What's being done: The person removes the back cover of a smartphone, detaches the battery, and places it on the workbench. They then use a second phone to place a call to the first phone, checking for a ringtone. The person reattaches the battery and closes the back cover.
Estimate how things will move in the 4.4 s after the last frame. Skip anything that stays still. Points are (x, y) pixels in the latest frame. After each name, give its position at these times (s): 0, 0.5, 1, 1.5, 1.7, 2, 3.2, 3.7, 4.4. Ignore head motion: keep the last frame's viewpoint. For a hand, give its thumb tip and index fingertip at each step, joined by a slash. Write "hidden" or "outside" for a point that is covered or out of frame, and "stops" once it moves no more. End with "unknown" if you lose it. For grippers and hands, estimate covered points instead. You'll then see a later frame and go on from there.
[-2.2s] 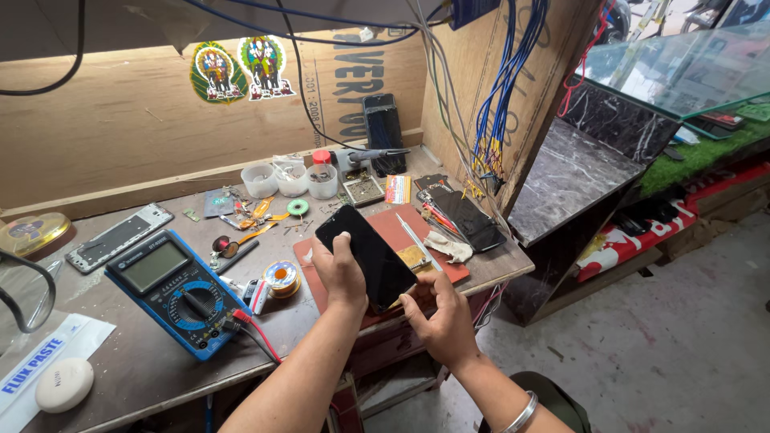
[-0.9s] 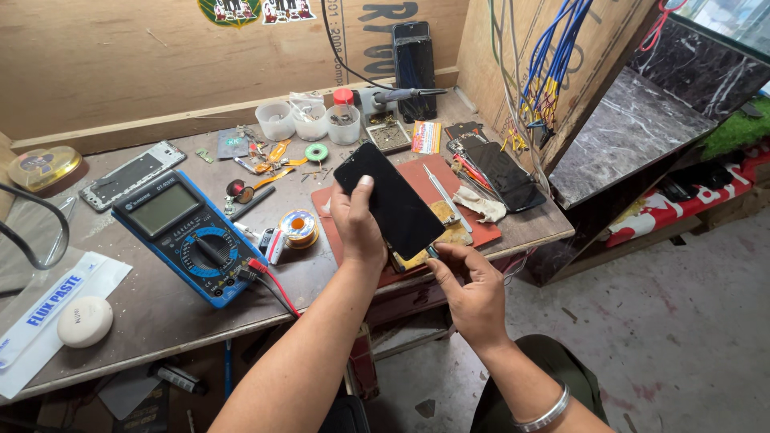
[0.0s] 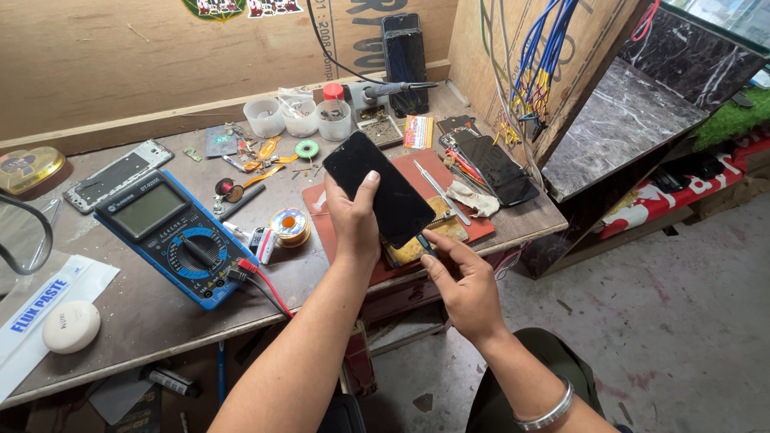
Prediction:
opened smartphone with yellow-edged battery: (379, 189) (370, 190) (370, 189) (373, 190) (375, 191) (378, 191) (381, 196) (381, 199) (411, 175)
charging cable with teal plug: (425, 243) (426, 237) (416, 241) (419, 239) (420, 240) (421, 244) (418, 257) (418, 260) (435, 241)
left hand: (373, 174)/(354, 153) (355, 162)/(349, 154) (354, 160)/(352, 155) (363, 163)/(351, 155) (372, 165)/(354, 155) (377, 167)/(357, 158) (361, 177)/(361, 156) (363, 176)/(363, 155) (393, 169)/(361, 146)
right hand: (426, 259)/(425, 235) (434, 250)/(426, 237) (423, 247)/(415, 263) (427, 247)/(423, 260) (426, 248)/(424, 264) (427, 249)/(425, 266) (408, 203)/(403, 178) (407, 204)/(404, 183) (428, 190)/(448, 162)

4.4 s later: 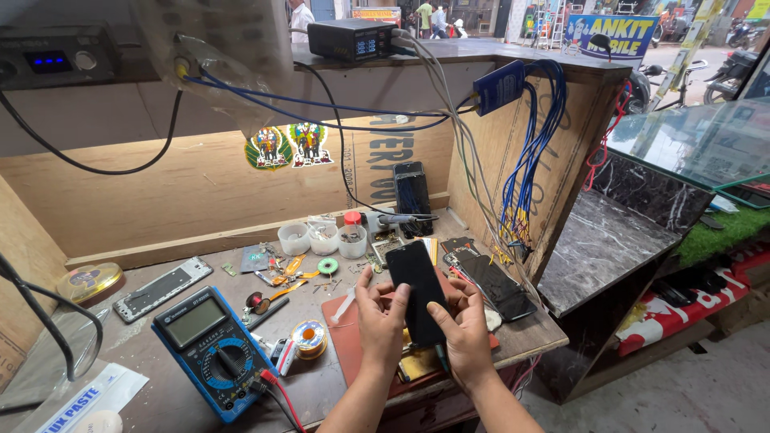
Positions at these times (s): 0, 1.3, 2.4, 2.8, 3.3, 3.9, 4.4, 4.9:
opened smartphone with yellow-edged battery: (419, 292) (391, 311) (396, 319) stops
charging cable with teal plug: (442, 354) (428, 368) stops
left hand: (403, 288)/(377, 267) (366, 294)/(387, 275) (373, 285)/(385, 284) stops
right hand: (434, 306)/(449, 282) (411, 322)/(420, 295) (414, 326)/(415, 307) stops

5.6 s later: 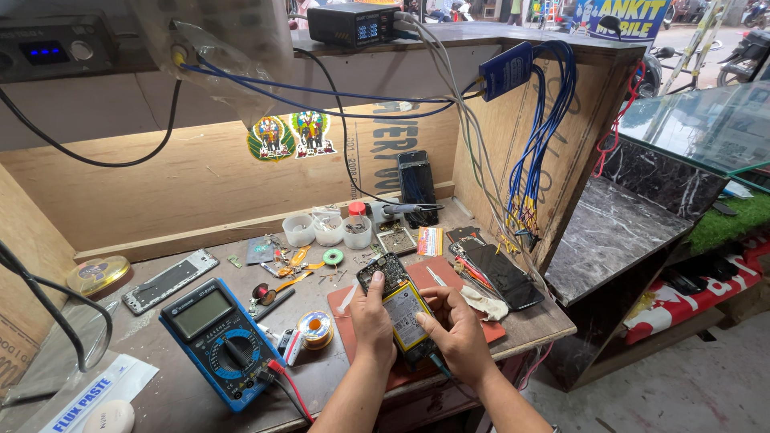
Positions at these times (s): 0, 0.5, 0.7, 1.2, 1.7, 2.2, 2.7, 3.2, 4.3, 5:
right hand: (419, 318)/(419, 296) (419, 318)/(419, 297) (419, 317)/(419, 297) (419, 317)/(419, 297) (445, 337)/(447, 319) (446, 380)/(443, 352) (446, 375)/(439, 350) (445, 374)/(437, 352) (439, 385)/(437, 355) (442, 379)/(434, 352)

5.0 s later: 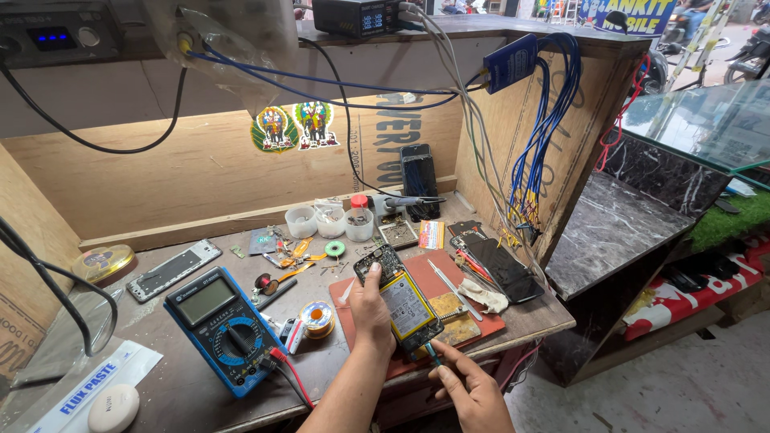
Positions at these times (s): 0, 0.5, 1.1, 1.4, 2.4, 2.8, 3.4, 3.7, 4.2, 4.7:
black smartphone with silver battery and orange flex cables: (502, 267) (502, 267) (502, 267) (502, 267) (502, 267) (502, 267) (502, 267) (495, 259) (489, 256) (453, 272)
charging cable with teal plug: (431, 350) (431, 351) (432, 351) (432, 352) (432, 351) (434, 366) hidden hidden hidden hidden
right hand: (442, 369)/(433, 342) (443, 373)/(435, 343) (443, 375)/(436, 342) (442, 375)/(435, 344) (445, 373)/(435, 341) (448, 375)/(437, 358) (443, 319)/(445, 297) (493, 277)/(501, 262) (489, 279)/(511, 252) (478, 271)/(444, 271)

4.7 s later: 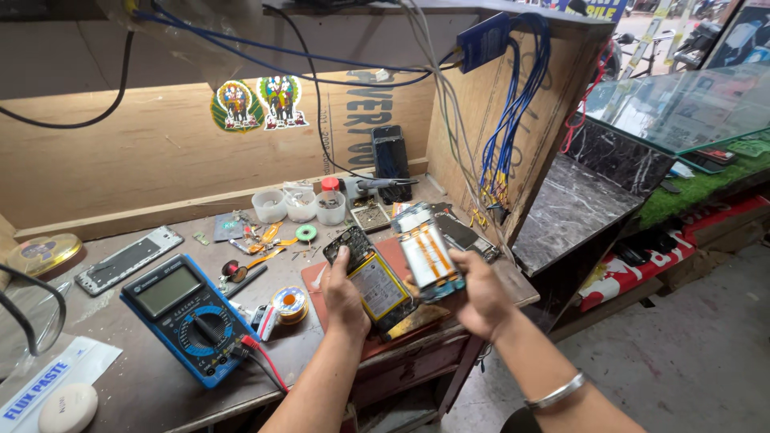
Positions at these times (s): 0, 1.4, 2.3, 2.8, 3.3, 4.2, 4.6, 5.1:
opened smartphone with yellow-edged battery: (372, 281) (368, 282) (460, 233) (450, 234) (420, 225) (439, 223) stops
black smartphone with silver battery and orange flex cables: (427, 253) (356, 262) (367, 261) (367, 263) (368, 264) (368, 263) (365, 264) (371, 252)
left hand: (343, 250)/(357, 246) (336, 247)/(355, 243) (331, 248)/(351, 243) (332, 248)/(351, 244) (333, 248)/(351, 243) (335, 249)/(352, 243) (338, 253)/(344, 236) (346, 252)/(324, 226)
right hand: (453, 250)/(419, 251) (390, 294)/(397, 278) (480, 241)/(481, 237) (470, 240)/(469, 237) (437, 230)/(438, 226) (445, 237)/(456, 223) (399, 271)/(404, 257) (403, 268)/(404, 255)

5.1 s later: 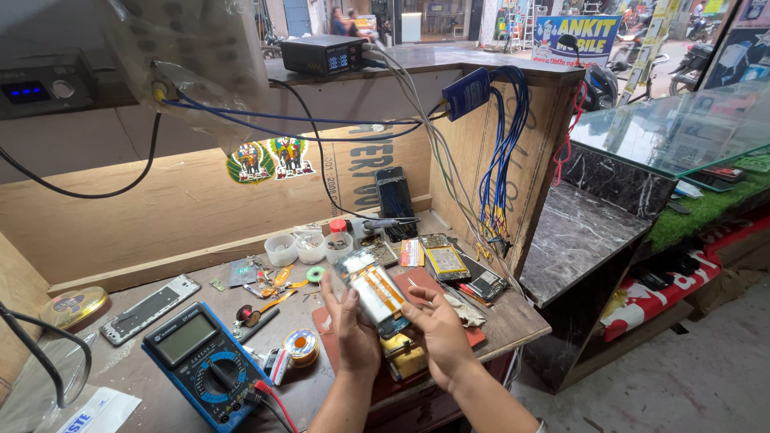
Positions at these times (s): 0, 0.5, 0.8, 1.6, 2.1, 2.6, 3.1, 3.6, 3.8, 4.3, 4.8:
black smartphone with silver battery and orange flex cables: (375, 292) (375, 306) (362, 301) (365, 300) (361, 302) (357, 303) (356, 306) (359, 302) (362, 304) (404, 277) (367, 281)
charging cable with teal plug: hidden hidden hidden hidden (596, 384) outside (495, 290) (421, 310) (420, 304) (450, 294) (426, 300)
left hand: (351, 293)/(331, 269) (359, 294)/(358, 274) (351, 287)/(355, 281) (358, 286)/(366, 282) (357, 289)/(362, 284) (351, 291)/(355, 283) (345, 292)/(350, 284) (353, 289)/(361, 283) (354, 289)/(362, 283) (404, 298)/(403, 285) (377, 287)/(378, 283)
right hand: (407, 306)/(408, 293) (400, 315)/(388, 312) (435, 342)/(421, 343) (533, 302)/(528, 294) (590, 390)/(593, 382) (631, 423)/(636, 419) (496, 322)/(489, 281) (406, 320)/(410, 313) (406, 316)/(407, 310) (434, 307)/(426, 300) (430, 309)/(412, 308)

